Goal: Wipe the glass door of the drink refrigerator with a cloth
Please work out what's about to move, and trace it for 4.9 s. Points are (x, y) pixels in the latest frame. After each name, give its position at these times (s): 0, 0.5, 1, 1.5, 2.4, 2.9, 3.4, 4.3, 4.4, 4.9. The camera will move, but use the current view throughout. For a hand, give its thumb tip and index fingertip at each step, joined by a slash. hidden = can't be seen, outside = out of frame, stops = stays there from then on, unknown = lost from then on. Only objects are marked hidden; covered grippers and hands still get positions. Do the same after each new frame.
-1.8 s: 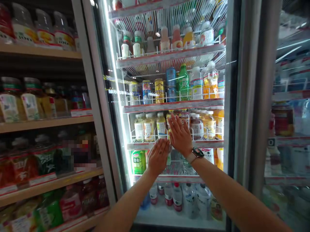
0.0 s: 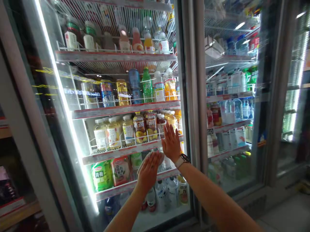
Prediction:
small pale wiping cloth: (152, 159) (151, 124) (152, 157) (153, 145) (154, 160) (157, 115) (169, 170) (170, 167) (165, 165) (170, 136)
left hand: (154, 167)/(161, 156) (154, 131)/(156, 118) (152, 164)/(159, 154) (155, 153)/(160, 142) (157, 170)/(162, 159) (160, 123)/(163, 109) (167, 177)/(176, 167) (167, 174)/(177, 164) (162, 171)/(172, 162) (170, 144)/(177, 133)
right hand: (163, 138)/(165, 126) (162, 140)/(165, 128) (163, 140)/(165, 127) (164, 140)/(165, 127) (163, 140)/(165, 127) (178, 134)/(180, 122) stops

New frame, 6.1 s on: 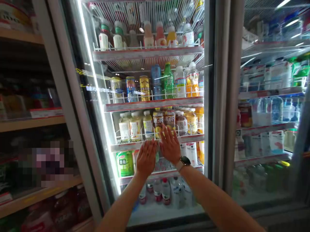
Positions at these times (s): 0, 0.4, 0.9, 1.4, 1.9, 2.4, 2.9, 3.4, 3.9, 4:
small pale wiping cloth: (149, 148) (124, 138) (108, 159) (93, 126) (112, 174) (123, 150) (115, 126) (122, 158) (104, 163) (105, 176)
left hand: (153, 154)/(156, 143) (128, 146)/(129, 133) (117, 164)/(111, 154) (99, 132)/(90, 120) (118, 178)/(115, 168) (128, 156)/(128, 145) (121, 134)/(120, 120) (120, 164)/(128, 153) (111, 168)/(105, 158) (113, 179)/(109, 170)
right hand: (160, 141)/(159, 130) (160, 143)/(158, 132) (155, 144)/(154, 132) (136, 148)/(131, 136) stops

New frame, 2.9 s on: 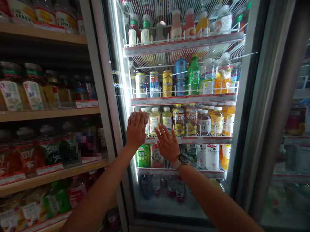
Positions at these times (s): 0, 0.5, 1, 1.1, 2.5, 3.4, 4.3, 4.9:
small pale wiping cloth: (140, 119) (143, 149) (128, 151) (129, 163) (145, 122) (176, 142) (182, 153) (178, 128)
left hand: (144, 127)/(145, 114) (142, 154)/(150, 146) (134, 157)/(130, 147) (135, 167)/(132, 158) (150, 128)/(148, 115) (178, 148)/(186, 138) (183, 161)/(192, 152) (179, 136)/(186, 124)
right hand: (158, 140)/(155, 128) (158, 140)/(155, 129) (158, 141)/(156, 129) (158, 141)/(156, 129) (158, 141)/(157, 128) (195, 137)/(198, 125) (196, 136)/(199, 124) (210, 138)/(213, 124)

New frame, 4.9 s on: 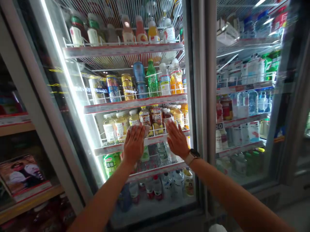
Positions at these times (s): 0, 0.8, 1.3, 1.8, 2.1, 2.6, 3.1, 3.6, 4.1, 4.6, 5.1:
small pale wiping cloth: (139, 132) (169, 160) (170, 139) (163, 116) (170, 135) (163, 124) (176, 148) (168, 111) (173, 154) (190, 121) (193, 137)
left hand: (142, 140)/(144, 128) (168, 164)/(177, 156) (172, 145)/(179, 135) (166, 126)/(169, 112) (172, 140)/(179, 129) (164, 134)/(171, 121) (178, 157)/(186, 147) (171, 121)/(176, 107) (172, 161)/(183, 153) (175, 128)/(171, 113) (142, 144)/(139, 134)
right hand: (168, 136)/(167, 124) (180, 134)/(182, 122) (181, 133)/(183, 121) (182, 133)/(183, 122) (182, 133)/(184, 121) (184, 133)/(185, 121) (189, 135)/(191, 124) (187, 135)/(191, 124) (188, 135)/(191, 124) (180, 126)/(185, 113) (185, 144)/(187, 134)

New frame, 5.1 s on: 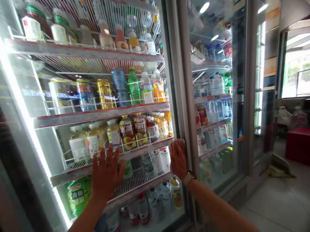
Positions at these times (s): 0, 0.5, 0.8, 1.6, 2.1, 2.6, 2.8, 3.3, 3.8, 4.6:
small pale wiping cloth: (178, 146) (178, 131) (170, 146) (117, 162) (79, 181) (18, 135) (33, 172) (24, 162) (59, 209) (70, 197)
right hand: (172, 154)/(173, 144) (169, 144)/(172, 131) (162, 158)/(165, 146) (123, 170)/(105, 167) (85, 199)/(61, 194) (29, 156)/outside (38, 193)/outside (42, 176)/outside (76, 221)/(43, 226) (76, 216)/(46, 217)

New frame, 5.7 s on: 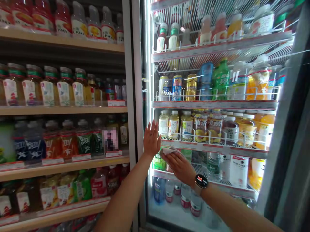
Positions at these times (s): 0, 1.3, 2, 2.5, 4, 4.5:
small pale wiping cloth: (168, 153) (170, 128) (168, 115) (171, 148) (174, 144) (172, 122)
left hand: (160, 136)/(157, 124) (161, 136)/(158, 124) (161, 135)/(157, 123) (160, 135)/(157, 124) (160, 135)/(157, 123) (170, 137)/(168, 122)
right hand: (171, 164)/(162, 155) (165, 141)/(164, 127) (163, 127)/(162, 113) (169, 156)/(162, 145) (171, 154)/(166, 142) (174, 138)/(174, 120)

